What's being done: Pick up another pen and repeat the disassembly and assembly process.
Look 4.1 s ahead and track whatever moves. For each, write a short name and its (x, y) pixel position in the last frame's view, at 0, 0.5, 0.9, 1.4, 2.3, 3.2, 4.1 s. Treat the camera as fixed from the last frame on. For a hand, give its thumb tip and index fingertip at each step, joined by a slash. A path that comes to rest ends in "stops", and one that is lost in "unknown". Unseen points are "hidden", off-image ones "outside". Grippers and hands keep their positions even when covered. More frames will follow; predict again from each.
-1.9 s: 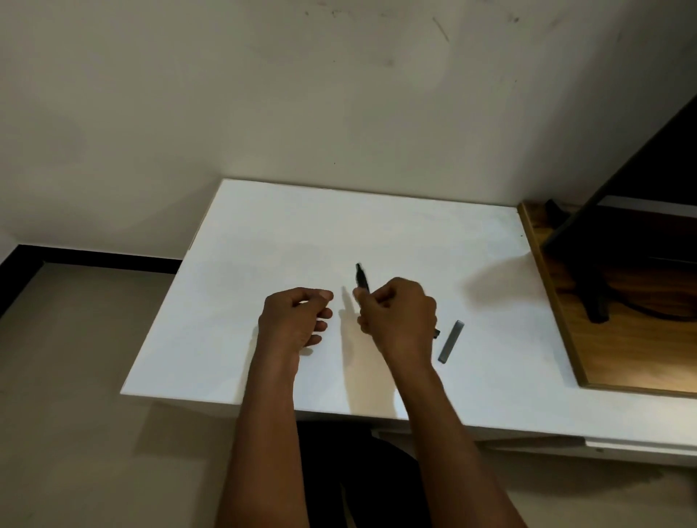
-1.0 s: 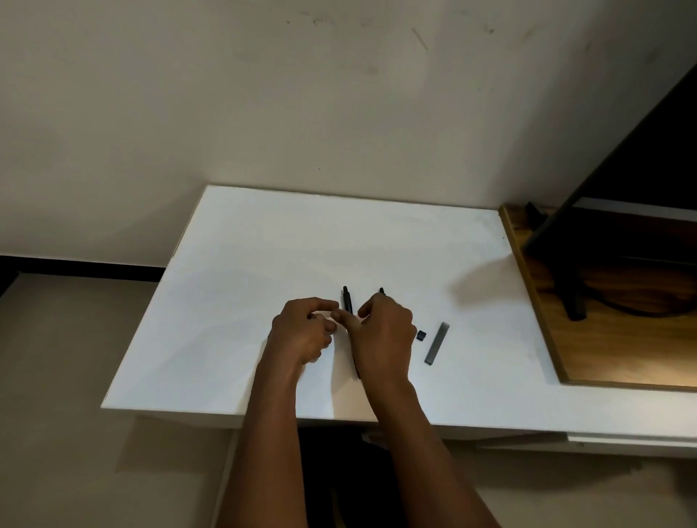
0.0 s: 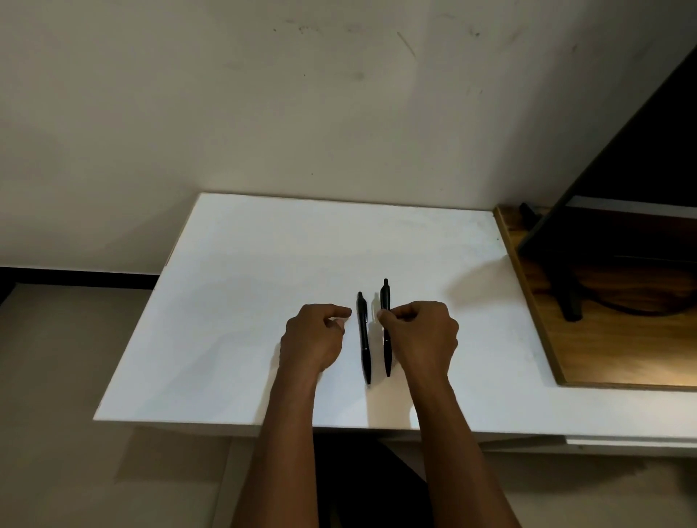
black mechanical pencil: (387, 328) (370, 313) (360, 329) (352, 325) (334, 330) (347, 337) (339, 328)
small black pencil end cap: (386, 281) (369, 269) (385, 282) (397, 302) hidden hidden (394, 324)
tiny white eraser: hidden hidden hidden hidden (362, 295) (381, 304) hidden
left hand: (334, 319)/(349, 309) (363, 282)/(373, 285) (372, 293)/(390, 304) (376, 302)/(379, 331) (347, 299)/(367, 311) (366, 307)/(379, 322) (351, 296)/(370, 302)
right hand: (385, 312)/(385, 322) (365, 309)/(367, 305) (404, 280)/(399, 281) (398, 293)/(392, 293) (406, 312)/(400, 314) (384, 299)/(381, 296) (415, 310)/(414, 302)

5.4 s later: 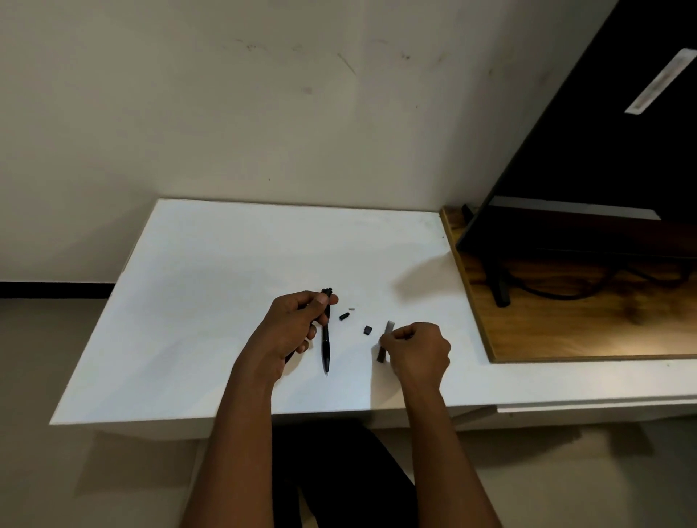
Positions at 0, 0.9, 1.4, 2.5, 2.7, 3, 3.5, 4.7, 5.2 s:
black mechanical pencil: (307, 327) (333, 368) (317, 340) (300, 334) (302, 342) (305, 360) (307, 369) (310, 364) (314, 368)
translucent grey lead case: (386, 342) (377, 348) (360, 330) (343, 323) (347, 327) (355, 333) (353, 331) (384, 337) (389, 349)
left hand: (322, 295)/(337, 300) (367, 356)/(363, 354) (347, 328)/(346, 327) (324, 318)/(327, 317) (326, 329)/(330, 332) (335, 342)/(337, 345) (338, 347)/(343, 352) (336, 341)/(339, 351) (326, 334)/(340, 339)
right hand: (388, 337)/(392, 349) (376, 347)/(390, 326) (384, 326)/(379, 325) (370, 338)/(362, 327) (378, 330)/(375, 318) (384, 326)/(381, 308) (387, 319)/(385, 309) (394, 331)/(390, 333) (399, 345)/(401, 348)

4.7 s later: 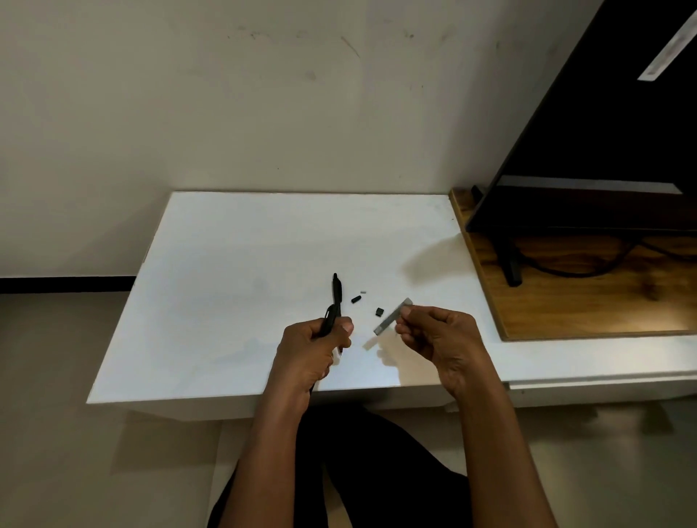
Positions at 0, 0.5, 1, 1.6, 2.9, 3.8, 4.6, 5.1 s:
black mechanical pencil: (322, 344) (327, 348) (334, 344) (334, 344) (324, 338) (314, 334) (316, 331) (311, 328)
translucent grey lead case: (393, 317) (399, 329) (392, 336) stops
tiny white eraser: (363, 292) (363, 292) (363, 292) (363, 292) (363, 292) (337, 289) (335, 293) (338, 299)
left hand: (347, 322)/(350, 331) (337, 315)/(351, 320) (346, 316)/(351, 316) (347, 316)/(350, 316) (329, 303)/(339, 304) (321, 301)/(327, 299) (325, 305)/(329, 301) (327, 307)/(334, 305)
right hand: (403, 311)/(399, 313) (409, 325)/(411, 329) (382, 285)/(382, 283) (386, 283)/(386, 280) (388, 287)/(383, 280) (347, 285)/(338, 276) (340, 294)/(334, 289) (346, 299)/(340, 294)

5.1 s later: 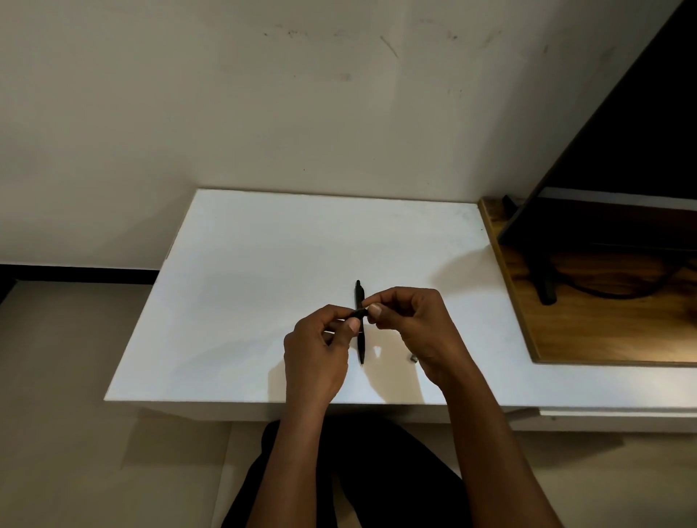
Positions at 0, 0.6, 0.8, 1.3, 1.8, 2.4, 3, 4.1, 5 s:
black mechanical pencil: (335, 336) (333, 336) (332, 336) (332, 335) (333, 335) (337, 338) (340, 338) (412, 309) (434, 310)
small black pencil end cap: (381, 309) (381, 309) (381, 309) (381, 309) (382, 296) (365, 295) (365, 295) (447, 277) (478, 296)
tiny white eraser: (365, 308) (363, 306) (362, 306) (348, 297) (351, 296) (357, 300) hidden hidden hidden
left hand: (353, 316)/(361, 315) (352, 312)/(358, 313) (350, 313)/(355, 311) (341, 309)/(345, 310) (341, 315)/(346, 308) (345, 314)/(348, 307) (352, 313)/(355, 307) (336, 313)/(353, 326) (381, 326)/(385, 322)
right hand: (373, 308)/(366, 303) (365, 310)/(359, 298) (365, 313)/(360, 299) (408, 304)/(402, 296) (392, 299)/(382, 297) (373, 297)/(363, 287) (370, 300)/(364, 284) (454, 268)/(423, 273) (465, 281)/(462, 304)

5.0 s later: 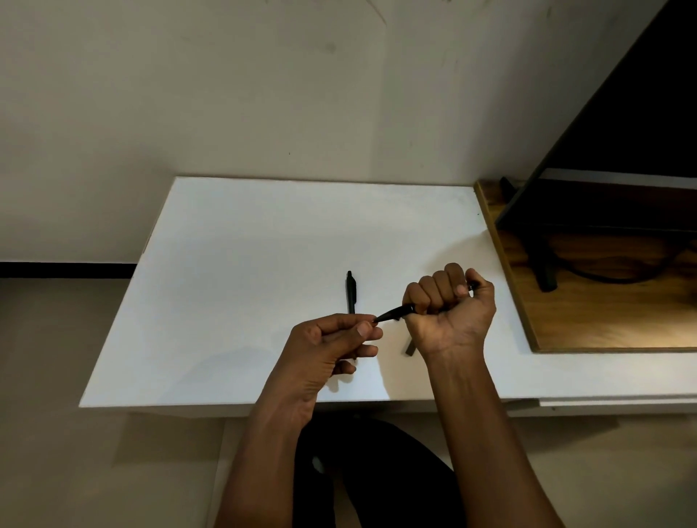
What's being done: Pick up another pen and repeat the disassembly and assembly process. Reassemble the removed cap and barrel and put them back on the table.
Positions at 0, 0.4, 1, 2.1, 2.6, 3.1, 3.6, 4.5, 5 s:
black mechanical pencil: (427, 303) (426, 302) (421, 287) (370, 317) (369, 312) stops
translucent grey lead case: (413, 344) (413, 344) (413, 344) (413, 344) (413, 344) (413, 344) (418, 330) (419, 313) (414, 308)
square black lead case cap: (396, 314) (396, 314) (396, 314) (396, 314) (396, 314) (391, 315) (407, 309) (438, 297) (432, 294)
small black pencil end cap: (474, 286) (475, 284) (454, 256) (365, 275) stops
left hand: (371, 321)/(376, 316) (369, 317)/(376, 313) (335, 314)/(346, 313) (337, 326)/(342, 319) (342, 324)/(346, 317) (363, 317)/(361, 314) (420, 329)/(400, 318) (410, 332)/(405, 329) (409, 311)/(402, 310)
right hand: (460, 270)/(457, 295) (459, 267)/(458, 293) (435, 261)/(419, 244) (357, 296)/(376, 302) (387, 283)/(393, 295) (386, 314)/(389, 309) (449, 308)/(453, 301) (440, 296)/(437, 291) (438, 294)/(434, 286)

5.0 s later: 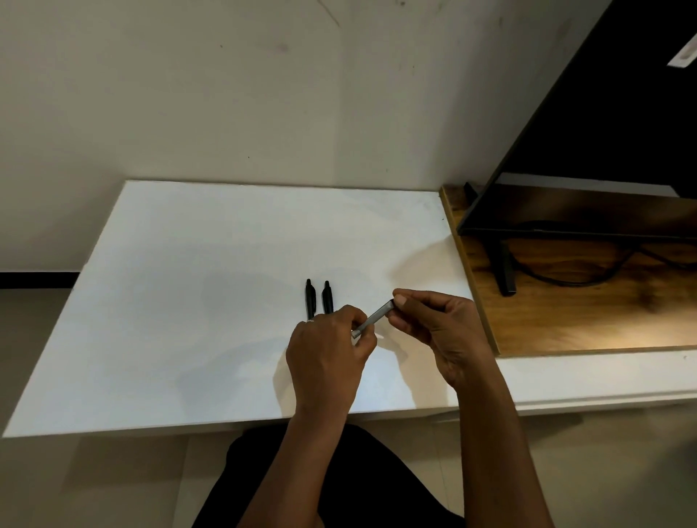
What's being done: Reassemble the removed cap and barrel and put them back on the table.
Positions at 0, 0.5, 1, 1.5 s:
translucent grey lead case: (372, 319) (375, 315) (363, 302) (358, 327)
square black lead case cap: (393, 303) (393, 301) (370, 284) (356, 305)
left hand: (371, 321)/(364, 320) (373, 322)/(367, 319) (365, 316)/(354, 315) (310, 321)/(292, 318)
right hand: (400, 303)/(397, 294) (399, 304)/(393, 292) (368, 298)/(370, 276) (364, 308)/(360, 302)

